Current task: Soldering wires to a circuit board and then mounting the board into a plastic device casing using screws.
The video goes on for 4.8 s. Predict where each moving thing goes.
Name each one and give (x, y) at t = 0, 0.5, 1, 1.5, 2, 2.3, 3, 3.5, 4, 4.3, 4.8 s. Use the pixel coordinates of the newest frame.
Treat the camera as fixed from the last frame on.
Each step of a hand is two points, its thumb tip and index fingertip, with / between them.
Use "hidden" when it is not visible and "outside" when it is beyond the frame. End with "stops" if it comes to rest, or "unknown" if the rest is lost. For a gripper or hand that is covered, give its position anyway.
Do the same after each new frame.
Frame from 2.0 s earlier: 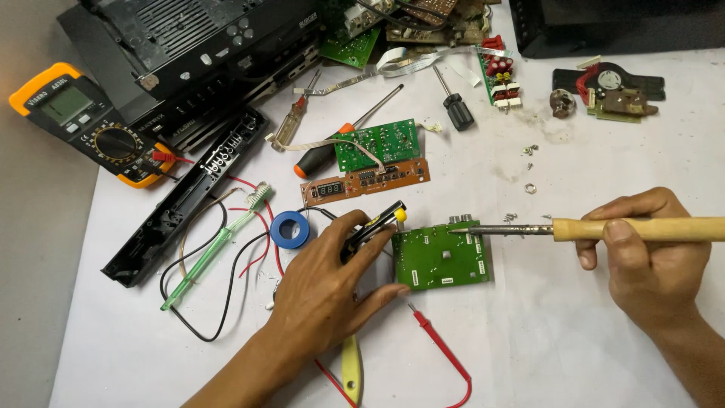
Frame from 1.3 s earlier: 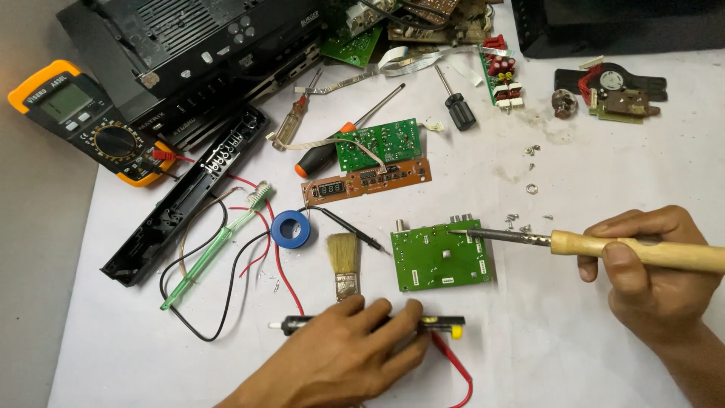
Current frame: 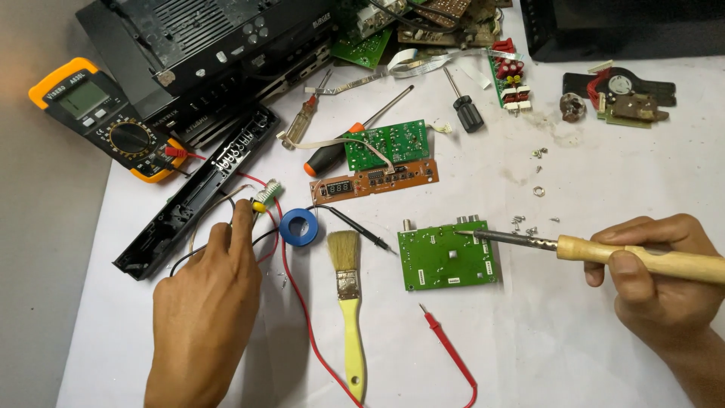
blue solder wire spool: (298, 227) (299, 226) (312, 228) (403, 259) (407, 261) (409, 260) stops
left hand: (237, 261)/(241, 210) (319, 251)/(300, 204) (322, 247)/(330, 198) (403, 282)/(393, 244) (405, 286)/(388, 246) (407, 286)/(390, 247) stops

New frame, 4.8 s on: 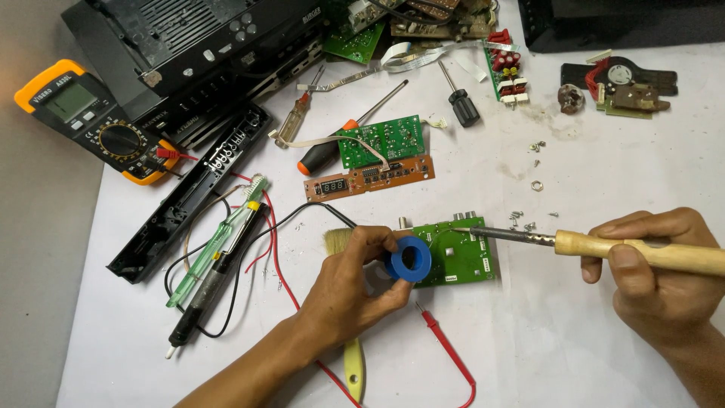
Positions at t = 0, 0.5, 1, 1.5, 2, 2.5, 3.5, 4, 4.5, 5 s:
wooden-handled soldering iron: (592, 247) (591, 247) (591, 247) (590, 247) (591, 248) (591, 247) (599, 241) (598, 240) (575, 246) (575, 247)
blue solder wire spool: (410, 260) (410, 260) (411, 259) (411, 259) (410, 261) (443, 325) (467, 339) (379, 227) (369, 209) (363, 203)
left hand: (407, 283)/(389, 248) (408, 283)/(389, 250) (408, 284)/(390, 245) (409, 283)/(391, 244) (407, 286)/(388, 246) (438, 339)/(451, 303) (450, 337)/(486, 322) (373, 246)/(380, 206) (365, 224)/(369, 191) (356, 218)/(359, 183)
right hand: (616, 241)/(613, 235) (614, 243)/(609, 236) (616, 242)/(615, 236) (613, 242)/(606, 239) (612, 242)/(604, 239) (615, 241)/(613, 237) (629, 235)/(623, 230) (626, 231)/(615, 230) (595, 247)/(595, 235) (594, 247)/(595, 234)

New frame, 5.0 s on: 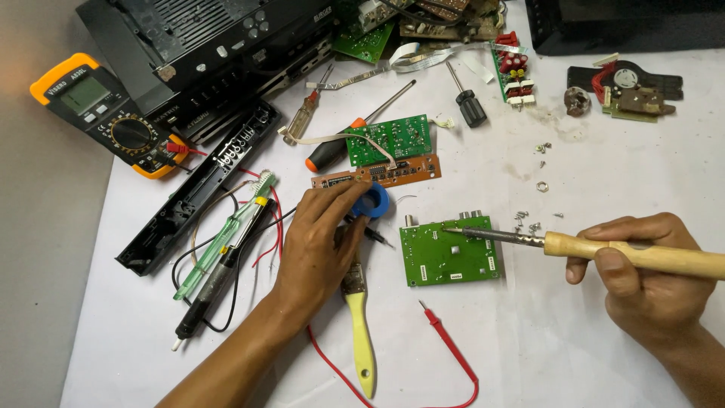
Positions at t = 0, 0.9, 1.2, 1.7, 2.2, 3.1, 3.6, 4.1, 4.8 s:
blue solder wire spool: (370, 201) (371, 201) (376, 203) (386, 202) stops
left hand: (364, 215)/(368, 181) (357, 213)/(365, 176) (355, 214)/(354, 201) (368, 220)/(366, 210) (431, 290)/(408, 243) (425, 287)/(405, 238) stops

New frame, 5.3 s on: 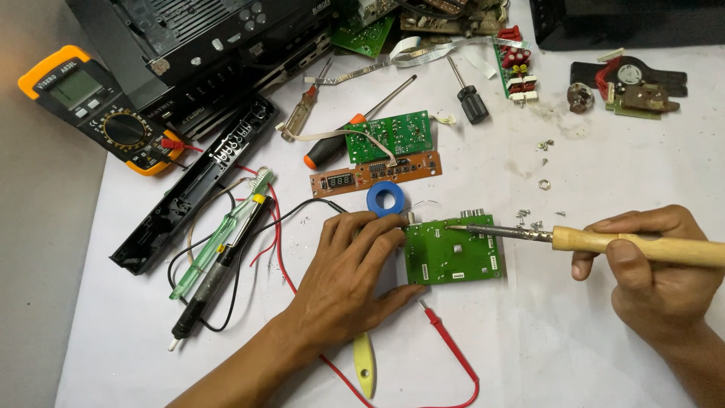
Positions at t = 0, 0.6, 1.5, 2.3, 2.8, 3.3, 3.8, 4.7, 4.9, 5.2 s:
wooden-handled soldering iron: (589, 241) (589, 241) (590, 241) (606, 236) (624, 229) (634, 232) (641, 231) (720, 172) (679, 210) (628, 234)
left hand: (425, 285)/(402, 237) (425, 285)/(402, 237) (424, 284)/(403, 236) (424, 285)/(401, 235) (422, 282)/(399, 236) (415, 285)/(396, 238) (417, 284)/(397, 237) (420, 287)/(404, 257) (419, 285)/(404, 255) (418, 289)/(394, 247)
right hand: (614, 233)/(612, 231) (613, 236)/(610, 230) (614, 236)/(607, 231) (643, 231)/(623, 225) (667, 221)/(642, 218) (673, 224)/(653, 222) (682, 225)/(659, 223) outside outside/(702, 200) (664, 218)/(653, 224)

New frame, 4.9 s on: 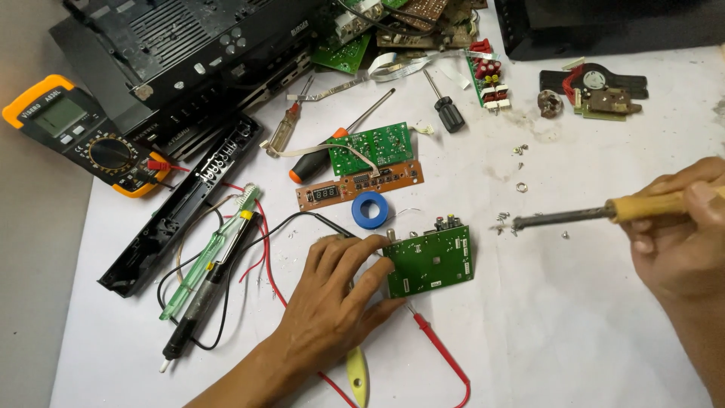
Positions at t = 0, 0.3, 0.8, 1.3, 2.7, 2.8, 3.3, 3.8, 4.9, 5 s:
wooden-handled soldering iron: (646, 206) (601, 231) (599, 233) (599, 232) (597, 233) (597, 232) (598, 232) (602, 230) (630, 211) (626, 213)
left hand: (406, 291)/(389, 263) (405, 296)/(380, 256) (404, 292)/(381, 256) (405, 292)/(382, 257) (404, 293)/(381, 256) (404, 293)/(381, 257) (404, 292)/(381, 258) (404, 293)/(381, 256) (401, 292)/(378, 248) (402, 292)/(377, 246)
right hand: (687, 193)/(666, 196) (632, 214)/(623, 221) (627, 212)/(619, 221) (628, 211)/(618, 220) (627, 215)/(620, 221) (626, 215)/(619, 221) (626, 214)/(620, 222) (634, 213)/(625, 220) (671, 196)/(648, 202) (667, 200)/(645, 203)

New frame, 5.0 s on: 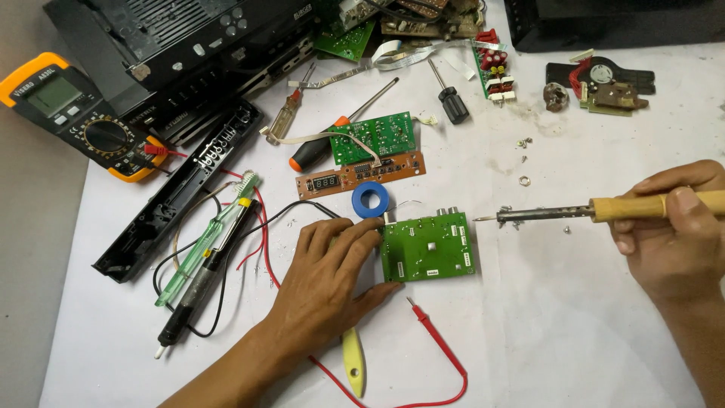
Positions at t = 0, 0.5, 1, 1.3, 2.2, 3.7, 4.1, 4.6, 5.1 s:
wooden-handled soldering iron: (629, 209) (652, 184) (647, 186) (628, 212) (603, 230) (609, 229) outside (718, 137) (697, 141)
right hand: (671, 195)/(649, 198) (713, 171)/(671, 177) (704, 177)/(669, 181) (672, 197)/(650, 205) (639, 220)/(625, 224) (647, 220)/(632, 221) outside outside/(723, 137) outside/(676, 137)

